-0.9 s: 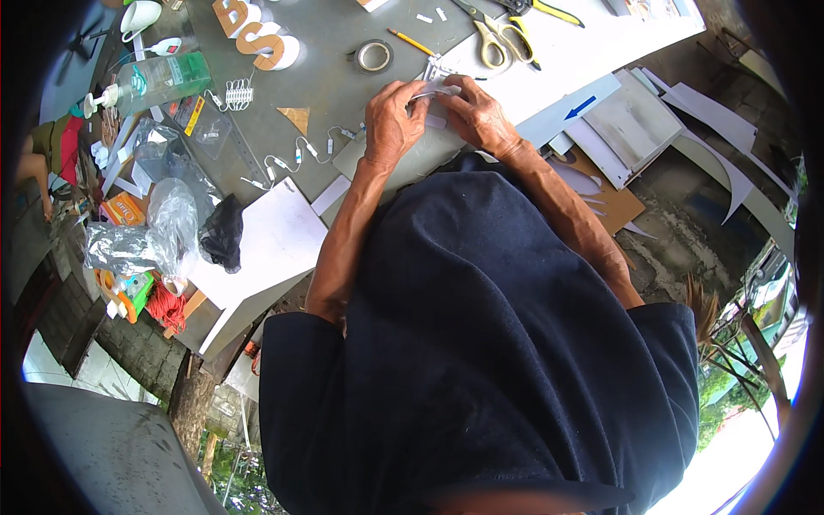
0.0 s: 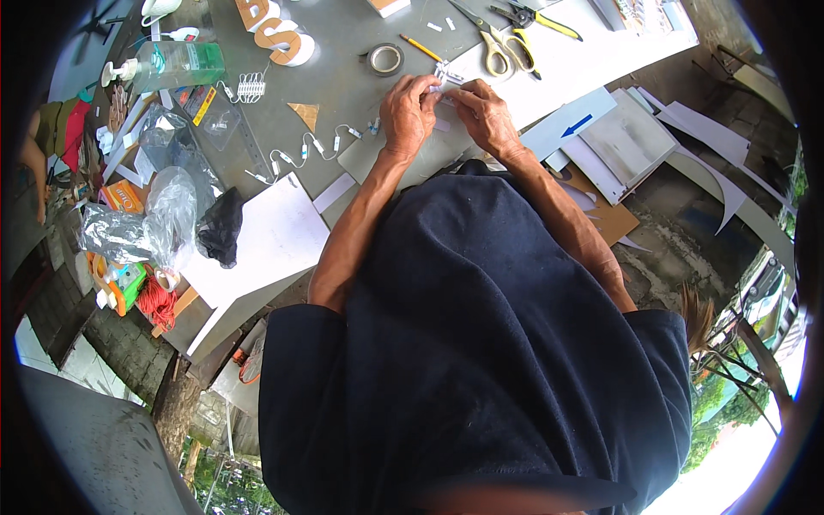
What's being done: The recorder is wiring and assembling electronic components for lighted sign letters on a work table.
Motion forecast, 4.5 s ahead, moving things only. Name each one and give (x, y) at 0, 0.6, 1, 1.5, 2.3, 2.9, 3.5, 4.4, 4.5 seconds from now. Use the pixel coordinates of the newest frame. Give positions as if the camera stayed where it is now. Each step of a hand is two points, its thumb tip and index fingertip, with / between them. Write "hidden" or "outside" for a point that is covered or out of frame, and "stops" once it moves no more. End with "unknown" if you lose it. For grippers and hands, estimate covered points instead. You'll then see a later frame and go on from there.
string of white LED modules: (353, 131) (353, 132) (353, 132) (354, 132) (353, 134) (352, 132) (339, 140) (346, 146) (349, 146)
left hand: (438, 94)/(435, 83) (435, 96)/(437, 96) (436, 99)/(438, 94) (434, 99)/(437, 98) (434, 99)/(439, 93) (436, 106)/(437, 88) (406, 112)/(404, 91) (414, 120)/(410, 112) (422, 123)/(423, 121)
right hand: (457, 104)/(449, 92) (459, 106)/(456, 96) (457, 107)/(451, 96) (461, 108)/(459, 96) (452, 107)/(451, 100) (451, 107)/(449, 93) (462, 110)/(456, 97) (451, 129)/(444, 114) (458, 129)/(445, 112)

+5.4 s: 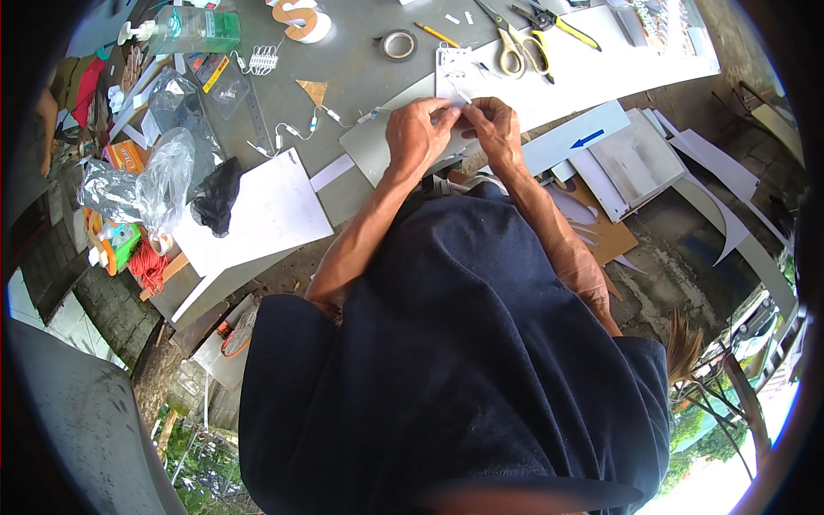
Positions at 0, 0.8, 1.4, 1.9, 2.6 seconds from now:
string of white LED modules: (364, 117) (353, 145) stops
right hand: (466, 106)/(465, 111) (441, 108)/(443, 114) (443, 101)/(445, 109) (449, 102)/(447, 107) (443, 126)/(456, 110)

